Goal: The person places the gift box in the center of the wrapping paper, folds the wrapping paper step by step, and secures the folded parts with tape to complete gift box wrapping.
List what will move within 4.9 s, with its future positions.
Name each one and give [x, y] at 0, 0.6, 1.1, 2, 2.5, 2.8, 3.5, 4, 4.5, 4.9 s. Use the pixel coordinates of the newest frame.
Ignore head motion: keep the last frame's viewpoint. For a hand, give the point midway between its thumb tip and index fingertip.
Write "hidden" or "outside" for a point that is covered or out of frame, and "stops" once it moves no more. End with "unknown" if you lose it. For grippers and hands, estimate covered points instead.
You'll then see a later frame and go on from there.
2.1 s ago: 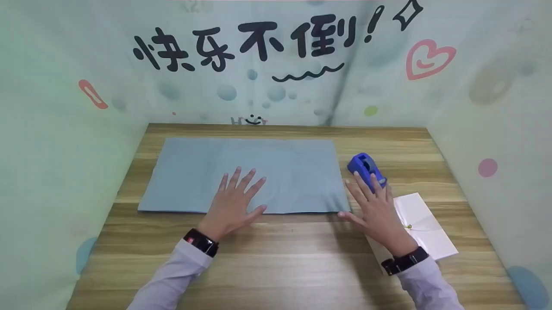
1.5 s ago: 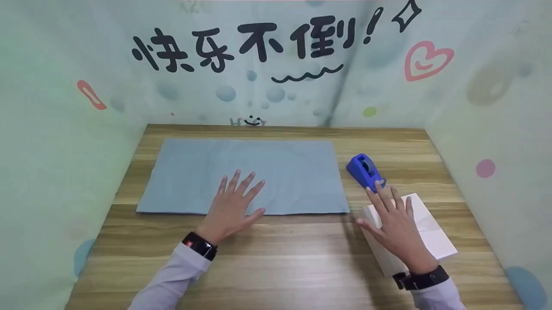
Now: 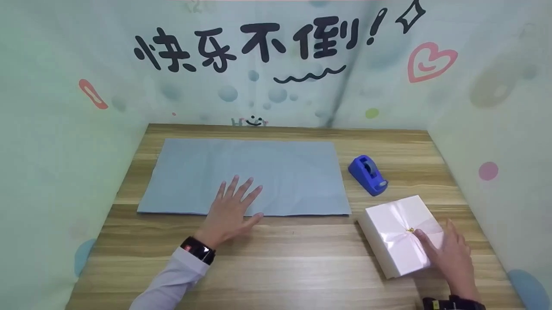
pale pink gift box with ribbon: [406, 235] [406, 235] [407, 235] [404, 237] [405, 228] [396, 215] [348, 206] [337, 206] [328, 202] [298, 181]
right hand: [434, 221] [430, 230] [433, 230] [433, 231] [434, 222] [423, 210] [376, 197] [365, 197] [356, 201] [364, 207]

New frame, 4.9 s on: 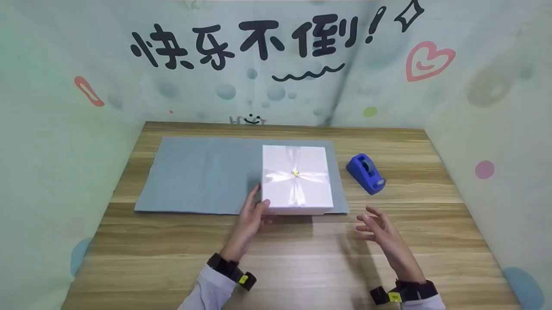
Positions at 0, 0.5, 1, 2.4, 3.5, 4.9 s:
pale pink gift box with ribbon: [297, 179] [257, 162] [252, 161] [300, 190] stops
blue wrapping paper: [244, 175] [244, 175] [244, 175] [244, 175] [246, 175] [294, 200]
left hand: [260, 186] [228, 171] [224, 166] [221, 169] [231, 179] [243, 184]
right hand: [363, 206] [367, 212] [366, 215] [354, 195] [332, 191] [390, 225]

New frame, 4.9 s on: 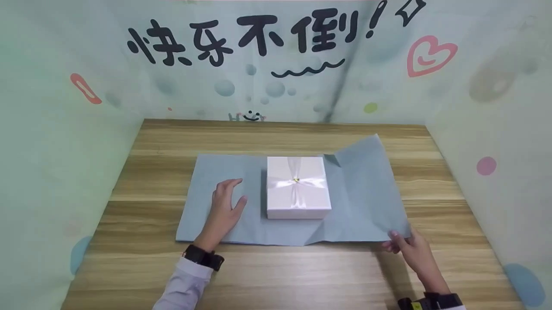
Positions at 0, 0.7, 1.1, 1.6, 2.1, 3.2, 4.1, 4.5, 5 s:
pale pink gift box with ribbon: [298, 187] [298, 187] [298, 187] [298, 187] [298, 187] [278, 186] stops
blue wrapping paper: [293, 198] [297, 199] [296, 198] [289, 199] [274, 200] [268, 199] stops
left hand: [243, 182] [266, 187] [317, 223] [332, 239] [298, 204] [278, 180] [279, 180] [278, 179] [251, 176]
right hand: [390, 222] [394, 219] [389, 213] [368, 207] [317, 213] [316, 183] [299, 184] [287, 192] [289, 192]

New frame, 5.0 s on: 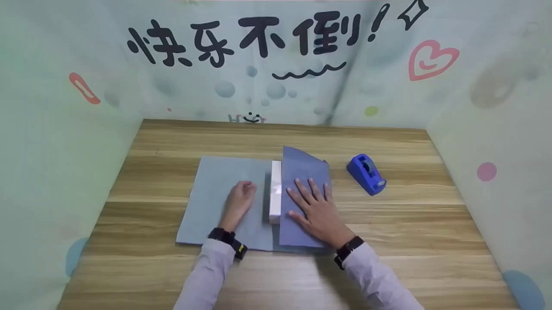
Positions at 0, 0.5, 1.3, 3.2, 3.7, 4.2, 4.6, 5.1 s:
blue wrapping paper: [264, 201] [264, 202] [264, 202] [301, 195] stops
left hand: [251, 178] [197, 198] [193, 202] [287, 168] [277, 178] [291, 189] stops

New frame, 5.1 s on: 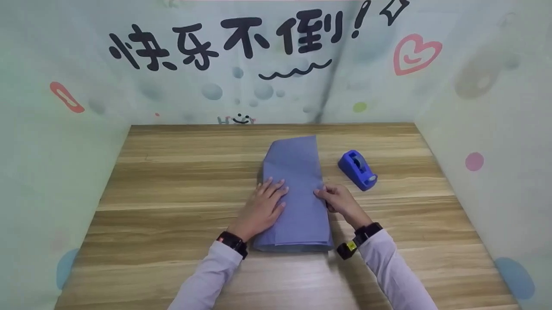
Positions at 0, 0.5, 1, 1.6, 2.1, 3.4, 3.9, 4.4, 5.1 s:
blue wrapping paper: [294, 195] [294, 198] [293, 200] [291, 205] hidden [291, 206] stops
left hand: [285, 190] [281, 184] [283, 188] [305, 194] unknown
right hand: [318, 189] [320, 193] [316, 184] [311, 190] [349, 174] [373, 159] [380, 170] [376, 176] [377, 176]

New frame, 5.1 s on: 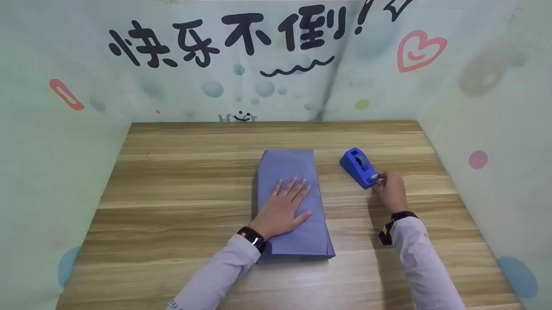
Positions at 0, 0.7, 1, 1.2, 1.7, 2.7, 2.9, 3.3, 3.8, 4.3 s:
piece of clear tape: [378, 178] [374, 177] [325, 195] [322, 195] [320, 195] [320, 197] [320, 198] [320, 198] hidden hidden
right hand: [380, 174] [370, 169] [329, 179] [323, 183] [318, 187] [319, 192] [320, 196] [319, 197] [310, 196] [305, 204]

